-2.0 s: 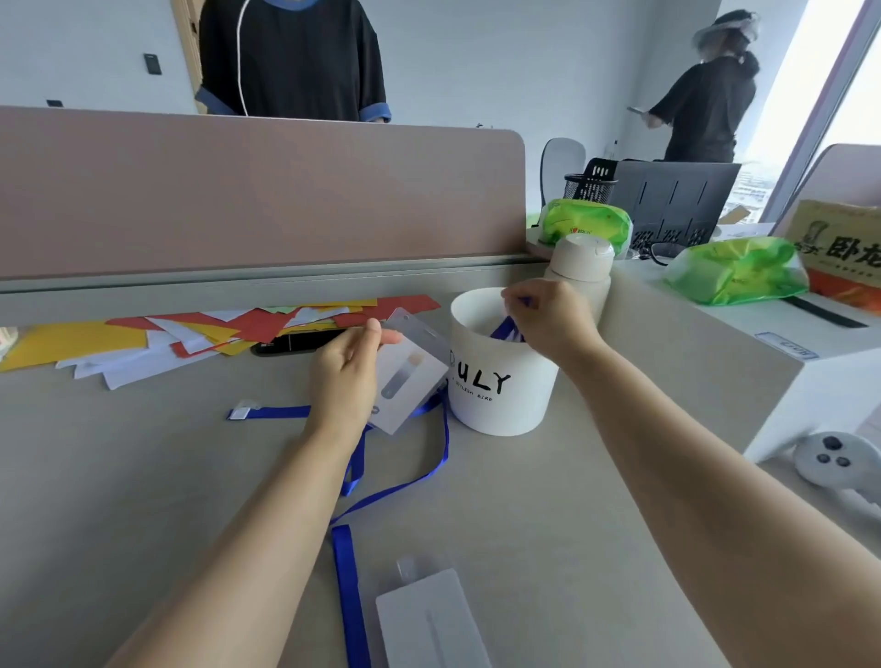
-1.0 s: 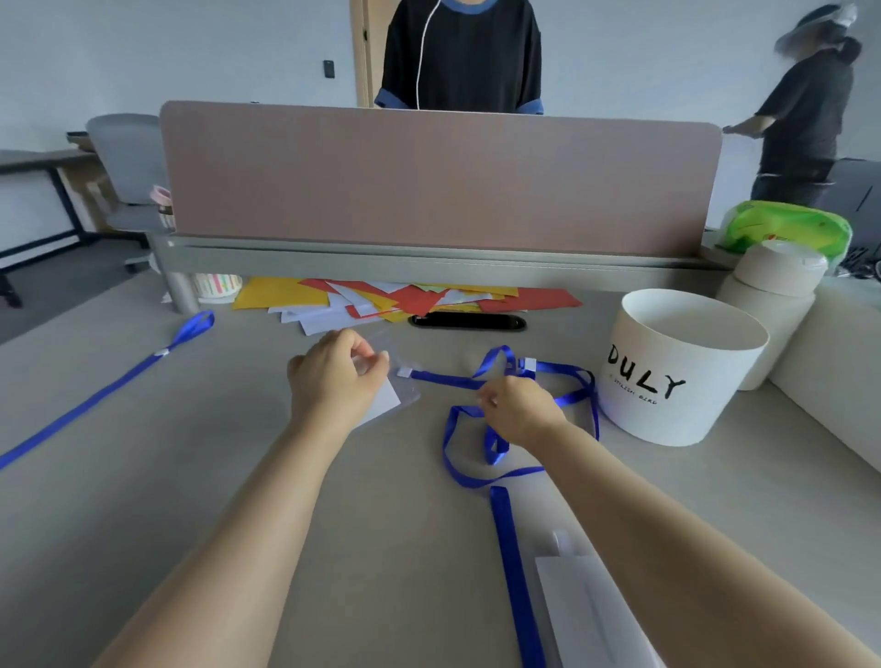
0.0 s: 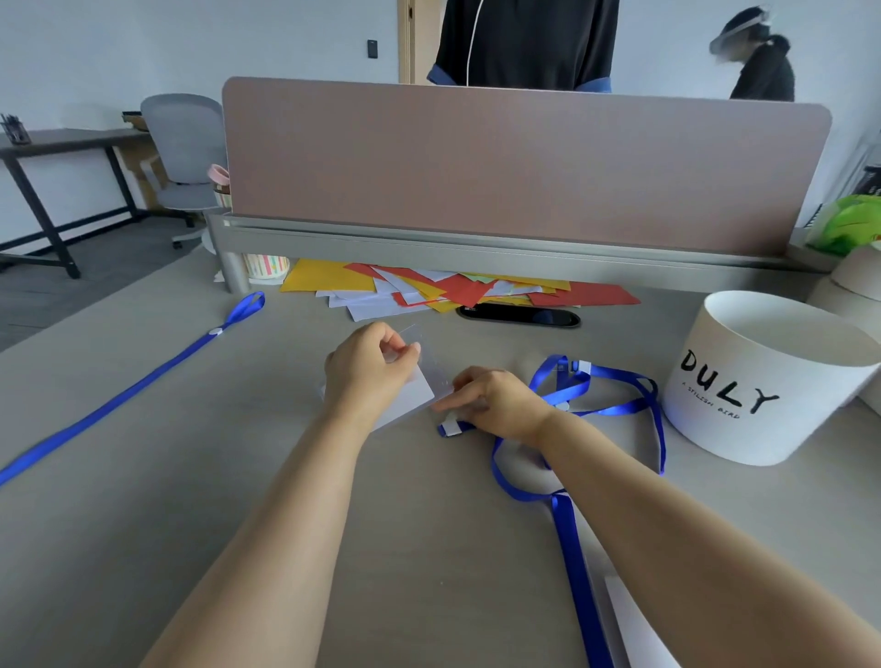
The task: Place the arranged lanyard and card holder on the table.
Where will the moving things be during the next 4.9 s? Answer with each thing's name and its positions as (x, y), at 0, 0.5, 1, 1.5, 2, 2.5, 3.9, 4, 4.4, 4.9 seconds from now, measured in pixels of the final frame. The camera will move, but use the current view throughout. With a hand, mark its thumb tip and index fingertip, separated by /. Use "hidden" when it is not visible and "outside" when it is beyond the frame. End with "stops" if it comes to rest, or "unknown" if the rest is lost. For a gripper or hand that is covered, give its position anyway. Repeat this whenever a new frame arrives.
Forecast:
clear card holder with white card and grey graphic: (410, 390) (399, 387) (415, 384) (436, 382) (448, 370) (450, 371) (489, 453) (490, 453) (480, 466) (477, 476)
narrow blue lanyard with white clasp: (553, 393) (555, 389) (551, 440) (554, 438) (554, 445) (555, 448) (559, 458) stops
left hand: (413, 341)/(398, 352) (397, 335)/(384, 348) (423, 342)/(404, 347) (454, 364)/(438, 350) (488, 396)/(454, 352) (482, 375)/(455, 354) (542, 418)/(534, 406) (541, 420)/(534, 409) (544, 429)/(545, 429) (555, 429)/(551, 435)
right hand: (463, 414)/(434, 405) (450, 406)/(445, 401) (480, 357)/(482, 351) (501, 348)/(494, 335) (508, 364)/(496, 360) (501, 369)/(496, 351) (549, 420)/(564, 403) (550, 422)/(564, 406) (550, 425)/(547, 422) (545, 423)/(541, 420)

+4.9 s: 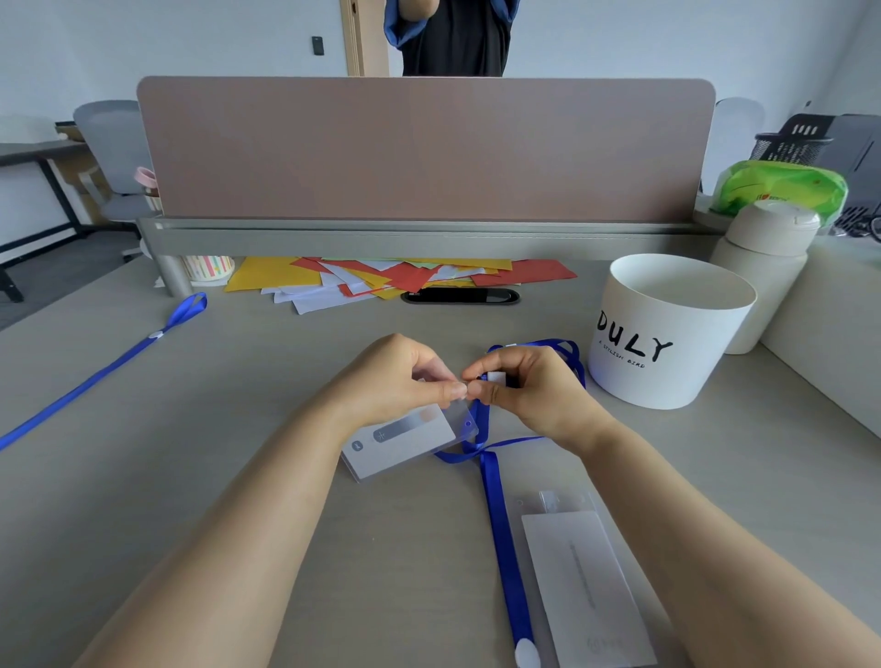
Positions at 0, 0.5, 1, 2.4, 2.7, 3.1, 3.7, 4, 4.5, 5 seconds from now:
clear card holder with white card and grey graphic: (399, 438) (399, 434) (398, 435) (131, 525) (54, 584) outside outside outside outside (14, 599)
narrow blue lanyard with white clasp: (479, 420) (476, 421) (475, 422) (304, 379) (205, 370) (149, 390) (163, 374) (180, 364) (216, 372) (217, 380)
left hand: (469, 389)/(465, 394) (457, 389)/(457, 388) (452, 390)/(456, 388) (211, 433)/(235, 432) (126, 468)/(136, 475) (113, 396)/(120, 425) (64, 386)/(55, 408) (93, 382)/(79, 405) (132, 380)/(117, 413) (119, 388)/(108, 414)
right hand: (462, 385)/(457, 382) (463, 384)/(459, 386) (463, 378)/(460, 389) (295, 366)/(318, 374) (169, 356)/(175, 359) (101, 362)/(122, 381) (221, 375)/(212, 382) (273, 355)/(262, 356) (314, 344)/(306, 345) (327, 352)/(312, 352)

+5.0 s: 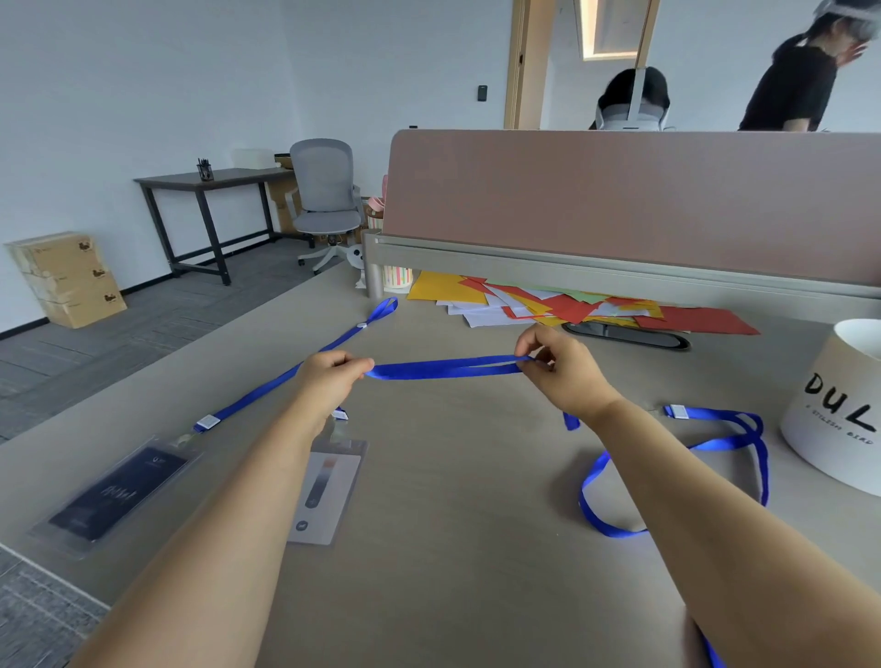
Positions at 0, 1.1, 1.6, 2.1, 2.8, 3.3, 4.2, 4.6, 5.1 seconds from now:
clear card holder with white card and grey graphic: (324, 490) (303, 464) (303, 464) (303, 464) (314, 511) (182, 573) (201, 562) (213, 555) (180, 529)
narrow blue lanyard with white clasp: (438, 368) (498, 355) (466, 406) (459, 405) (409, 412) (334, 415) (323, 396) (331, 384) (341, 372)
left hand: (369, 360)/(363, 377) (487, 350)/(488, 360) (508, 365)/(511, 373) (490, 340)/(481, 344) (349, 466)/(307, 418) (216, 501)/(227, 447) (178, 512)/(213, 470) (192, 508)/(249, 458) (217, 495)/(252, 452)
right hand: (525, 362)/(517, 359) (522, 372)/(528, 358) (529, 360)/(535, 337) (495, 340)/(487, 358) (466, 324)/(457, 325) (386, 342)/(409, 339) (372, 370)/(366, 358) (298, 436)/(280, 423) (298, 429)/(299, 424)

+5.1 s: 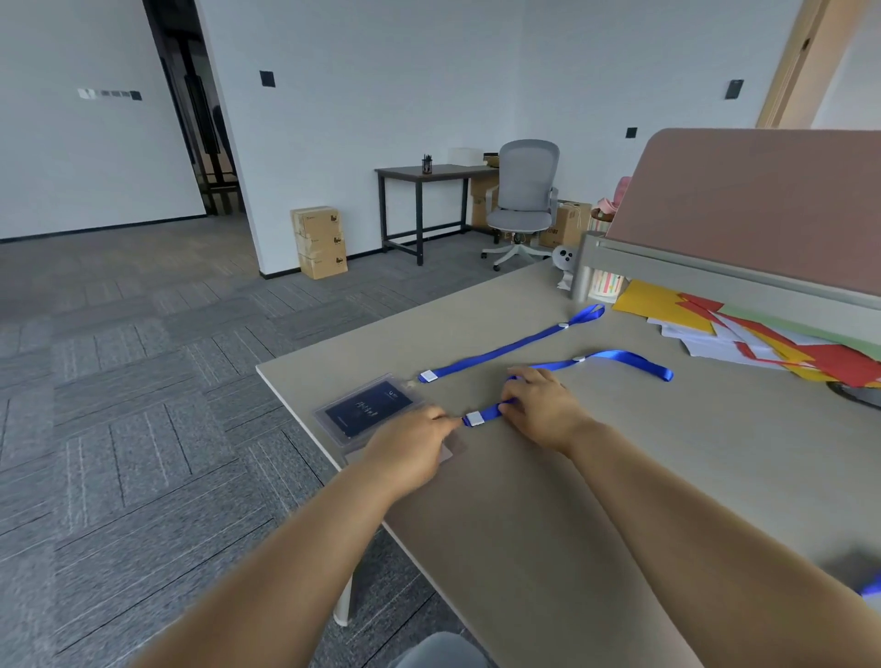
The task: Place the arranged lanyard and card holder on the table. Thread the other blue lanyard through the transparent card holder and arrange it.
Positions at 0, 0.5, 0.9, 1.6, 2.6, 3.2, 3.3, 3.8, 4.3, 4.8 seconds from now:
clear card holder with white card and grey graphic: (399, 455) (366, 443) (444, 442) stops
narrow blue lanyard with white clasp: (553, 365) (556, 361) (561, 355) (546, 365) (573, 352) (573, 351) (572, 350) (588, 334) (552, 369) (552, 369)
left hand: (436, 438)/(465, 412) (441, 427)/(472, 403) (465, 395)/(482, 394) (510, 365)/(515, 371) (558, 357)/(572, 355) (551, 354)/(559, 353) (549, 352)/(561, 351) (579, 352)/(574, 361) (825, 508)/(820, 516) outside
right hand: (503, 405)/(502, 402) (495, 395)/(506, 392) (515, 379)/(506, 370) (571, 364)/(559, 352) (619, 330)/(603, 318) (606, 344)/(596, 339) (604, 343)/(594, 336) (640, 355)/(623, 354) outside outside

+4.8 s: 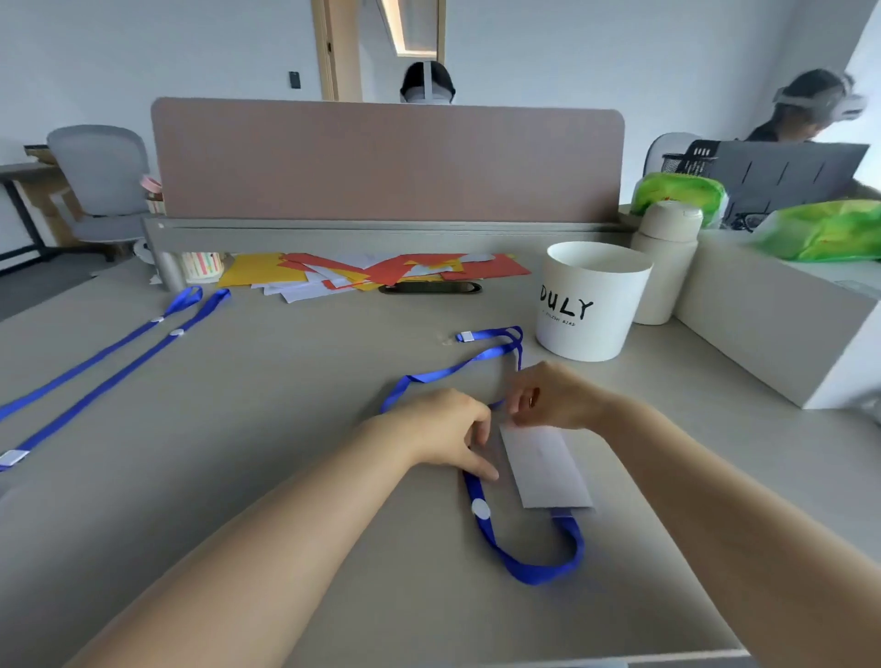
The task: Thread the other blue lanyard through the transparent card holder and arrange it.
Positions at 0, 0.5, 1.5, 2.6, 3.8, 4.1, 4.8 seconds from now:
clear card holder with white card: (544, 464) (515, 441) (382, 357) (387, 367) (403, 335) (387, 334) (385, 335)
wide blue lanyard with round white slider: (496, 548) (496, 548) (450, 485) stops
left hand: (502, 474)/(485, 440) (500, 409)/(489, 398) (358, 319)/(372, 360) (367, 357)/(363, 350) (417, 357)/(406, 353) (406, 351)/(409, 355) (401, 356)/(402, 355)
right hand: (510, 424)/(509, 417) (518, 372)/(518, 374) (436, 347)/(429, 344) (445, 350)/(447, 343) (422, 358)/(420, 346) (424, 355)/(437, 344) (419, 356)/(433, 349)

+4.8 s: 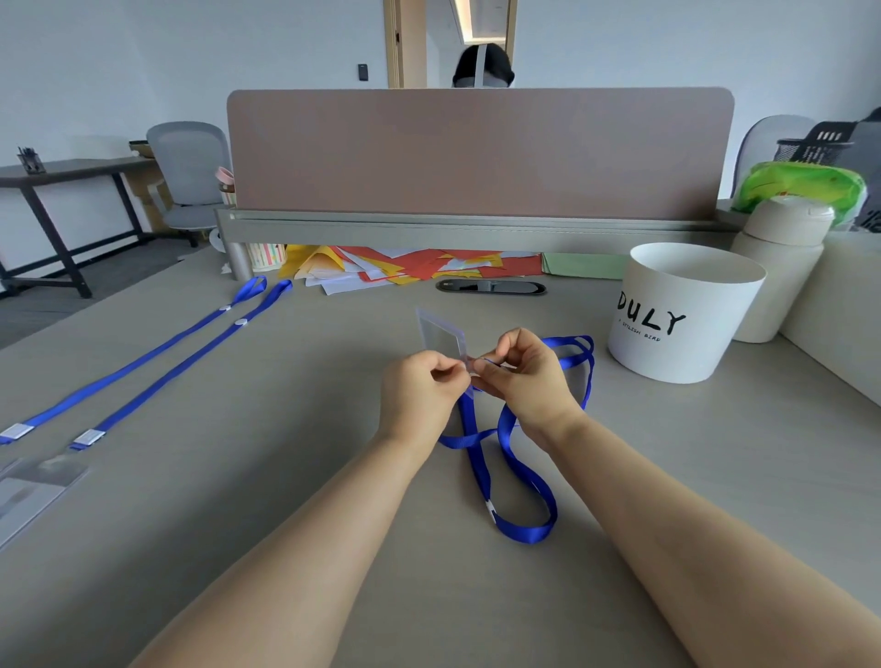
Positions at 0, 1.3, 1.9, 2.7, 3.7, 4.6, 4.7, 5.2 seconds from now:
clear card holder with white card: (442, 340) (452, 359) (415, 431) (423, 438) (424, 453) (422, 322) (435, 327) (536, 308)
wide blue lanyard with round white slider: (509, 530) (510, 530) (512, 524) (499, 464) (522, 383) (506, 321) (534, 311) (645, 221)
left hand: (458, 364)/(459, 362) (467, 366)/(455, 316) (446, 345)/(450, 374) (498, 359)/(519, 396) (505, 413)/(502, 436) (461, 248)/(488, 262) (460, 253)/(495, 273) (505, 227)/(525, 278)
right hand: (477, 365)/(493, 360) (488, 354)/(486, 352) (533, 323)/(523, 318) (563, 303)/(540, 280) (532, 320)/(528, 296) (496, 325)/(491, 335) (523, 305)/(521, 315) (653, 177)/(668, 196)

